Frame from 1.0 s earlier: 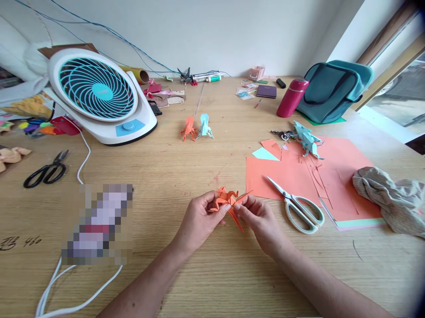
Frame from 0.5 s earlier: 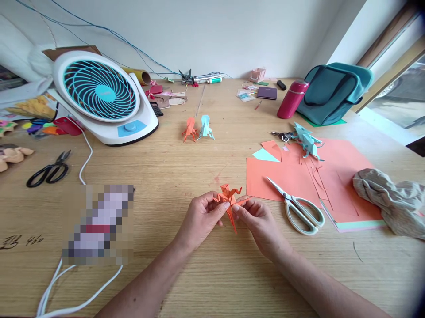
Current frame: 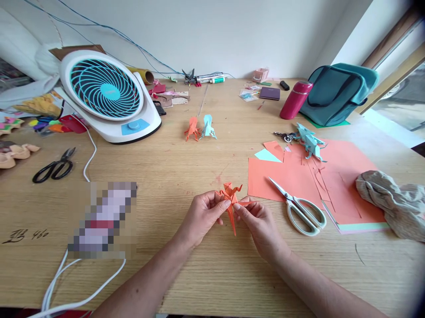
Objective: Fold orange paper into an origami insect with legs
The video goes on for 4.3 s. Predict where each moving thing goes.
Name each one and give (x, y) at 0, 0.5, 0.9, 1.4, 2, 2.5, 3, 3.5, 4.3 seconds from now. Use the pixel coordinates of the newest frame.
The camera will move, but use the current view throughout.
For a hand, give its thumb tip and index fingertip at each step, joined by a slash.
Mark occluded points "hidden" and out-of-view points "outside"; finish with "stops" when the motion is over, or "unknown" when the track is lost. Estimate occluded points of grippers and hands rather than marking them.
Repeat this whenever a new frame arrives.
orange origami insect: (231, 197) (232, 197) (232, 198) (236, 199) (242, 198) stops
left hand: (234, 200)/(229, 208) (236, 202)/(231, 208) (236, 203)/(229, 208) (239, 205)/(226, 209) (233, 211)/(241, 213) (233, 208)/(237, 211) (233, 210)/(237, 212) (232, 209)/(240, 209) (233, 207)/(231, 212)
right hand: (233, 205)/(236, 211) (235, 202)/(235, 212) (235, 202)/(234, 206) (236, 201)/(240, 211) (241, 197)/(245, 211) (241, 198)/(242, 207) (241, 197)/(239, 204) stops

